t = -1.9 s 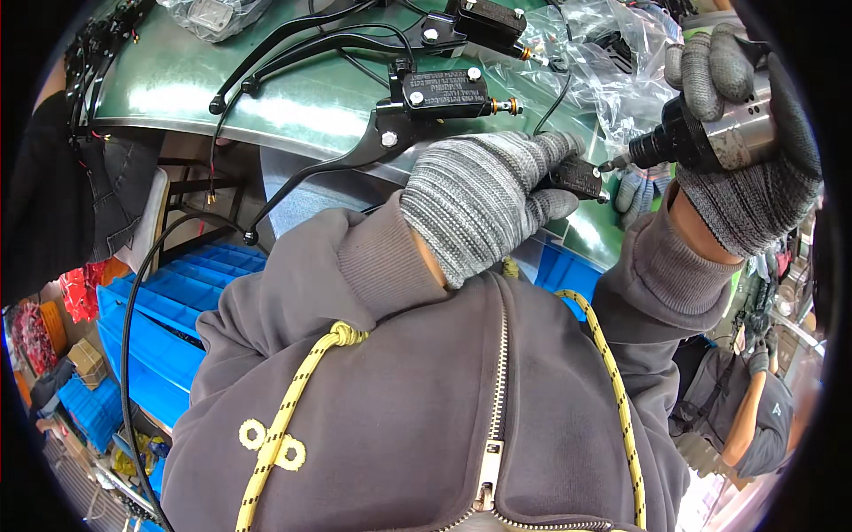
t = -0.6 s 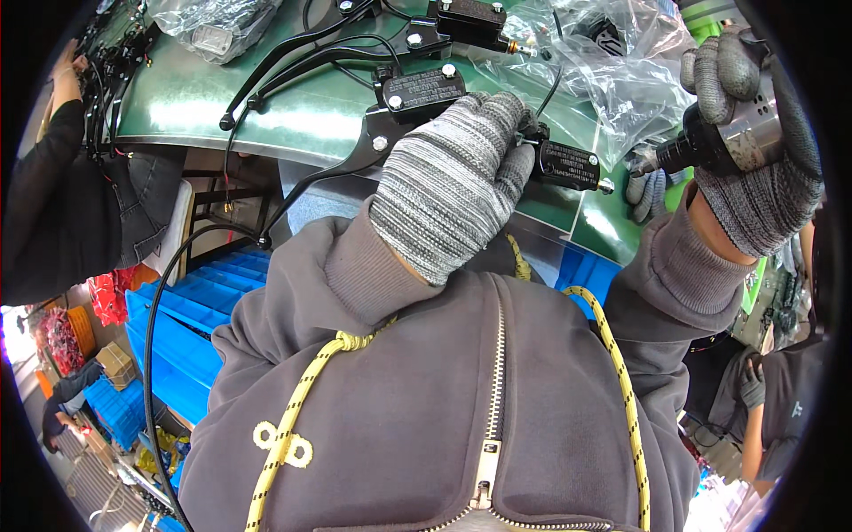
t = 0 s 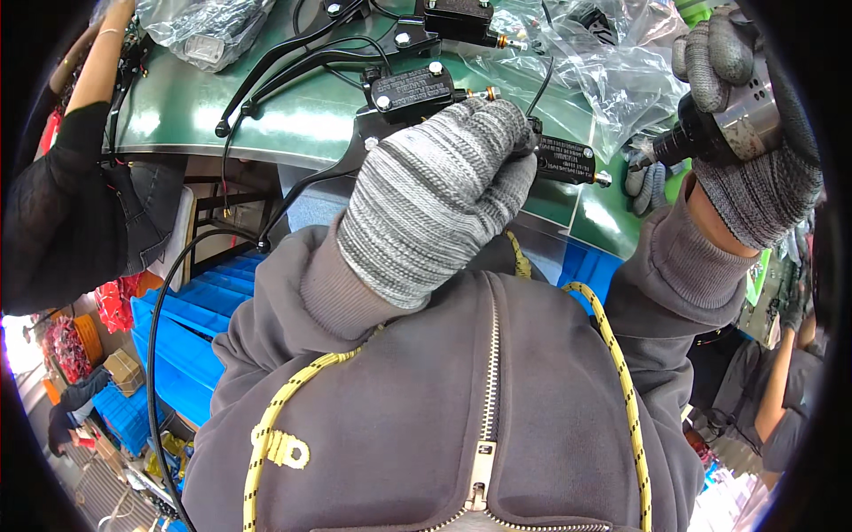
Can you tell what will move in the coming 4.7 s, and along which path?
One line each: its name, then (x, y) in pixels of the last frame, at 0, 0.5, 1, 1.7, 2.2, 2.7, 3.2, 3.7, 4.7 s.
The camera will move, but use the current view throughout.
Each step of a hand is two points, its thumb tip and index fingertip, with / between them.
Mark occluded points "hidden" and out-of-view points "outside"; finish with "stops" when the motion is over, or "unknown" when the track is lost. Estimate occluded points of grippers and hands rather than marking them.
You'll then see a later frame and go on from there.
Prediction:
silver pneumatic screwdriver: hidden hidden (725, 122) (681, 77) (671, 97) (693, 110) (686, 113) (676, 114) (667, 105)
black brake lever assembly: (556, 158) (565, 160) (572, 161) (564, 159) (563, 157) (570, 157) stops
left hand: (516, 165)/(522, 139) (526, 168)/(532, 148) (554, 163)/(543, 129) (551, 176)/(541, 147) (566, 189)/(538, 140) (558, 184)/(542, 145) (562, 181)/(545, 145) (569, 190)/(554, 125) (571, 192)/(551, 139)

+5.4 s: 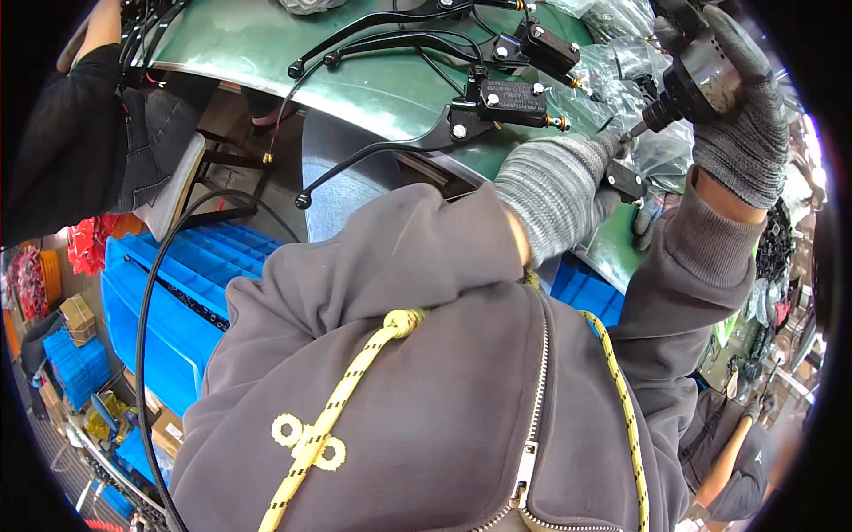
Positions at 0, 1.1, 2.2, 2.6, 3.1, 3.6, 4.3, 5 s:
silver pneumatic screwdriver: (698, 80) (666, 41) (661, 45) (663, 45) (668, 52) (656, 39) (668, 63) (665, 62)
black brake lever assembly: (620, 180) (591, 180) stops
black brake lever assembly: (503, 104) (521, 116) (530, 119) (532, 118) (531, 119) (531, 118) (534, 120) (538, 122)
left hand: (610, 196)/(602, 161) (534, 144)/(526, 90) (537, 146)/(526, 86) (541, 149)/(531, 85) (536, 149)/(533, 90) stops

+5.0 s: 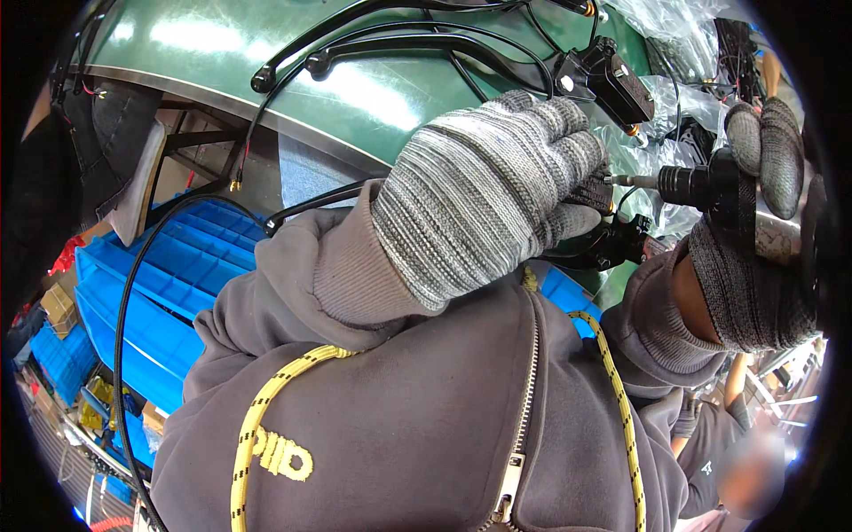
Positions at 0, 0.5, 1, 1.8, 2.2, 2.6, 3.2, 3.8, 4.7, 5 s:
silver pneumatic screwdriver: (762, 210) (761, 220) (762, 229) (759, 232) (755, 224) (765, 243) (765, 238) (748, 223) (743, 177) (762, 216)
black brake lever assembly: (591, 193) (591, 196) (594, 200) (591, 202) (586, 200) (591, 205) (595, 203) (586, 194) (565, 166) (582, 171)
left hand: (580, 220)/(592, 149) (576, 224)/(595, 157) (578, 224)/(597, 155) (583, 227)/(596, 159) (573, 221)/(586, 157) (576, 236)/(600, 168) (586, 236)/(605, 164) (574, 219)/(595, 154) (569, 194)/(580, 141) (588, 205)/(601, 146)

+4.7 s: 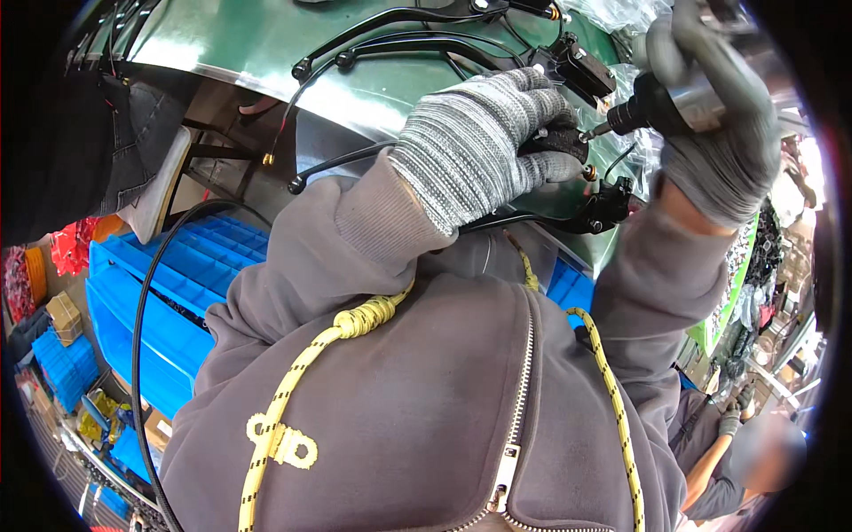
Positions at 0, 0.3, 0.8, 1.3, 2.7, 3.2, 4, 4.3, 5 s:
silver pneumatic screwdriver: (690, 98) (713, 122) (730, 125) (709, 131) (713, 112) (700, 125) (700, 117) (703, 127) (702, 136)
black brake lever assembly: (554, 144) (569, 146) (562, 142) (563, 147) (586, 158) (582, 155) stops
left hand: (560, 168)/(564, 121) (578, 175)/(582, 123) (552, 169)/(559, 104) (551, 166)/(548, 139) (574, 171)/(570, 123) (576, 166)/(567, 119) (564, 170)/(562, 124) (568, 167)/(563, 127) (577, 180)/(568, 113)
right hand: (762, 77)/(709, 11) (770, 112)/(758, 81) unknown

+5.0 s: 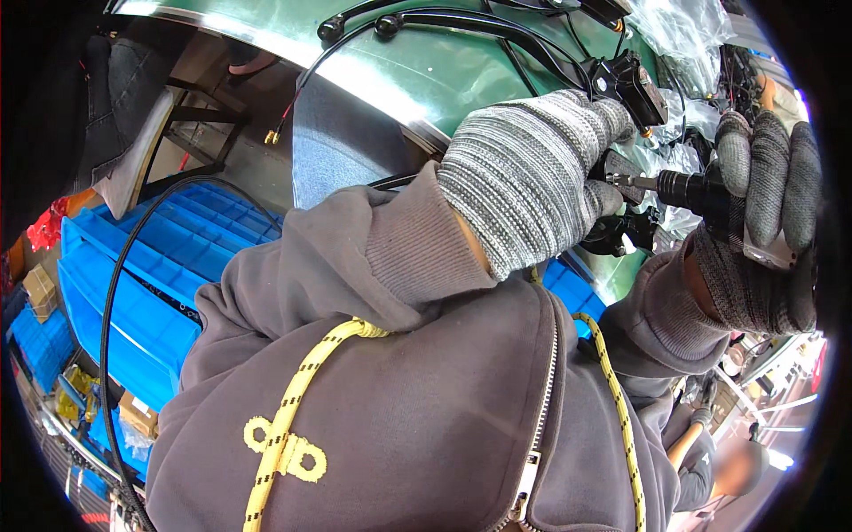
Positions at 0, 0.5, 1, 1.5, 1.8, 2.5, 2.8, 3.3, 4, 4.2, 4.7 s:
silver pneumatic screwdriver: (752, 213) (746, 210) (762, 224) hidden hidden (783, 192) (778, 184) (795, 216) (771, 222) (769, 226) (760, 221)
black brake lever assembly: (615, 173) (609, 168) (614, 169) (614, 187) (608, 180) (608, 178) (607, 177) (617, 190) (623, 204) (622, 219) (619, 212)
left hand: (611, 201)/(612, 131) (635, 209)/(622, 126) (613, 203)/(613, 133) (608, 170)/(607, 151) (602, 164)/(609, 147) (604, 197)/(608, 146) (599, 194)/(605, 151) (630, 172)/(640, 146) (636, 166)/(626, 146) (638, 184)/(634, 159) (639, 172)/(635, 149)

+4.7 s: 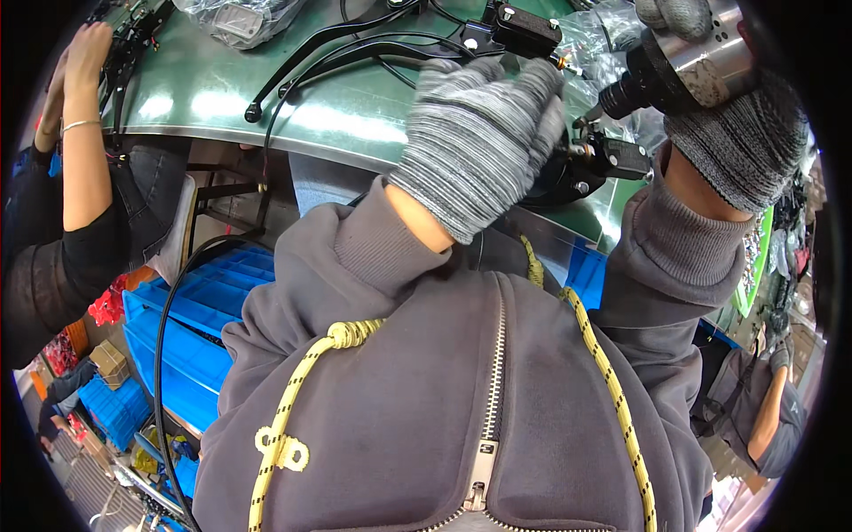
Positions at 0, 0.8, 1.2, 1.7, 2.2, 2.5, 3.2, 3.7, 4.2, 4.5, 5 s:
silver pneumatic screwdriver: (686, 64) (643, 32) (647, 42) (633, 36) (633, 42) (637, 43) hidden hidden outside outside (661, 10)
black brake lever assembly: (556, 154) (549, 126) (551, 129) (534, 125) (540, 124) (543, 124) (570, 132) (561, 130) (559, 127) (558, 134) (566, 126)
left hand: (555, 104)/(544, 84) (540, 89)/(532, 66) (541, 88)/(531, 68) (516, 67)/(503, 49) (527, 67)/(516, 56) (529, 70)/(518, 59) (553, 142)/(556, 117) (552, 139)/(556, 121) (552, 134)/(555, 117) (554, 142)/(558, 122) (564, 135)/(569, 114)

